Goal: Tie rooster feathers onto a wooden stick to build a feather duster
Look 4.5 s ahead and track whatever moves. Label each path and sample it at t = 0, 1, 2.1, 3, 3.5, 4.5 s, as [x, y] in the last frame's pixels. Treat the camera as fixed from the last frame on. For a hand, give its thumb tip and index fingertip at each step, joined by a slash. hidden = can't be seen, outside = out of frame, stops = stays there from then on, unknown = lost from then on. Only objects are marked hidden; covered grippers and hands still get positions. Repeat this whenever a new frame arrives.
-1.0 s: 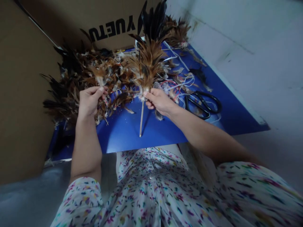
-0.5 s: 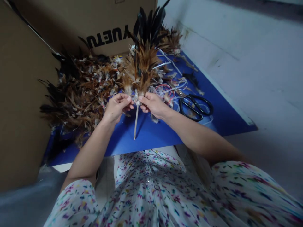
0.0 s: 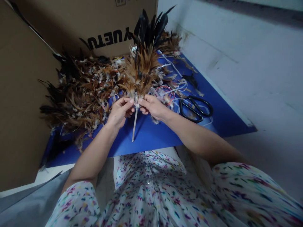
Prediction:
feather duster on a wooden stick: [143, 68] [142, 70] [147, 74] [146, 74] [146, 73] [147, 72]
left hand: [137, 100]/[131, 103] [137, 102]/[132, 105] [140, 103]/[136, 104] [143, 104]/[140, 100] [131, 98]/[130, 94] [97, 97]/[93, 100]
right hand: [133, 97]/[141, 103] [133, 102]/[140, 105] [134, 104]/[141, 105] [135, 101]/[141, 105] [137, 99]/[143, 102] [138, 98]/[143, 102]

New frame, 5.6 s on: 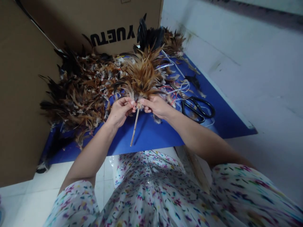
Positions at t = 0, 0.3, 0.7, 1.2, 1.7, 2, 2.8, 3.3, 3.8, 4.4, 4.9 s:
feather duster on a wooden stick: [143, 73] [144, 74] [144, 71] [142, 69] [139, 74] [141, 72] [144, 69] [144, 71] [149, 70] [154, 73] [155, 68]
left hand: [138, 102]/[133, 102] [139, 103]/[134, 103] [139, 104]/[134, 104] [141, 105]/[137, 106] [141, 105]/[140, 108] [140, 106]/[141, 109] [140, 100]/[138, 109] [142, 102]/[140, 109] [141, 101]/[139, 109] [140, 106]/[141, 109] [139, 96]/[140, 104]

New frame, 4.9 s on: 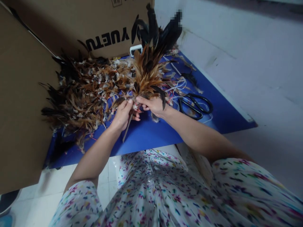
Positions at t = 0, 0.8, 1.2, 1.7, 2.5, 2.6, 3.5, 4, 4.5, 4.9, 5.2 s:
feather duster on a wooden stick: [148, 68] [145, 68] [148, 69] [147, 68] [147, 69] [146, 68] [143, 67] [141, 69] [139, 70] [141, 71] [138, 69]
small brown feather tuft: hidden hidden hidden hidden [119, 88] [124, 89] [132, 94] hidden hidden hidden hidden
left hand: [135, 97]/[137, 105] [134, 98]/[138, 105] [115, 111]/[112, 111] [105, 103]/[106, 103] [125, 99]/[119, 101] [129, 101]/[124, 101] [136, 106]/[132, 108] [138, 107]/[134, 107] [139, 107]/[141, 111] [139, 107]/[137, 112] [138, 105]/[136, 110]
right hand: [135, 98]/[141, 105] [136, 98]/[143, 103] [136, 96]/[144, 101] [136, 96]/[143, 101] [136, 96]/[142, 102] [137, 97]/[142, 102] [137, 102]/[141, 106] [137, 102]/[140, 108] [136, 103]/[138, 111] [136, 102]/[139, 107] [136, 100]/[139, 106]

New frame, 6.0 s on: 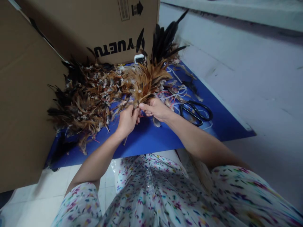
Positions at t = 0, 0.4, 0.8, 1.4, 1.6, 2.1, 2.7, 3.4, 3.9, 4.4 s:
feather duster on a wooden stick: [149, 78] [153, 78] [155, 76] [161, 73] stops
small dark brown feather tuft: hidden hidden hidden hidden hidden hidden hidden [96, 104] [102, 102] [111, 118]
left hand: [140, 109]/[138, 115] [141, 111]/[140, 114] [144, 111]/[141, 115] [118, 102]/[121, 100] [123, 104]/[125, 101] [112, 99]/[112, 97] [97, 110]/[96, 110] [93, 103]/[92, 102] [101, 102]/[98, 102] [110, 116]/[109, 117]
right hand: [138, 105]/[144, 108] [138, 102]/[144, 108] [139, 102]/[145, 109] [140, 97]/[148, 104] [140, 97]/[149, 104] [140, 98]/[149, 104] [141, 97]/[151, 103] stops

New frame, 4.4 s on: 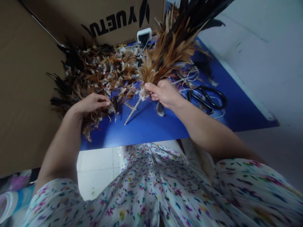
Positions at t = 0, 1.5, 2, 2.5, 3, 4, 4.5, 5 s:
feather duster on a wooden stick: [168, 52] [167, 52] [170, 50] [166, 53] [163, 58] [159, 62] [156, 57] [159, 57]
small brown feather tuft: hidden [111, 95] [121, 75] [137, 79] [139, 81] hidden hidden hidden
left hand: [110, 105]/[110, 106] [111, 105]/[110, 107] [126, 90]/[120, 91] [141, 93]/[137, 95] [142, 96]/[137, 98] [144, 101]/[145, 106] [147, 94]/[140, 102] [147, 96]/[145, 100]
right hand: [141, 83]/[154, 89] [141, 84]/[154, 91] [141, 84]/[151, 93] [144, 88]/[152, 93] [144, 91]/[151, 97] [142, 97]/[146, 102] [142, 99]/[143, 96] [139, 89]/[146, 92]

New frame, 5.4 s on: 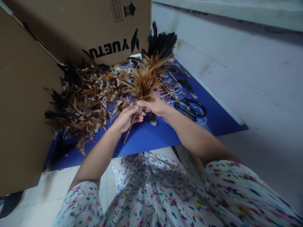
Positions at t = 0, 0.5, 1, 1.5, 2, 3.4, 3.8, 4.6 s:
feather duster on a wooden stick: [148, 78] [145, 79] [143, 82] [143, 85] [140, 86] [118, 81] [119, 81] [121, 80]
tangle of white and pink strings: [170, 94] [170, 94] [170, 94] [170, 94] [170, 94] [158, 102] [159, 101] [162, 97]
left hand: [140, 105]/[142, 110] [140, 106]/[142, 112] [142, 110]/[139, 113] [141, 111]/[139, 115] [142, 111]/[138, 115] [124, 101]/[123, 106] [126, 101]/[125, 106] [128, 102]/[125, 107]
right hand: [136, 103]/[141, 106] [135, 106]/[139, 111] [136, 109]/[136, 110] [135, 110]/[138, 112] [135, 111]/[139, 112] [162, 107]/[156, 107] [168, 106]/[163, 107] [168, 79]/[167, 77]

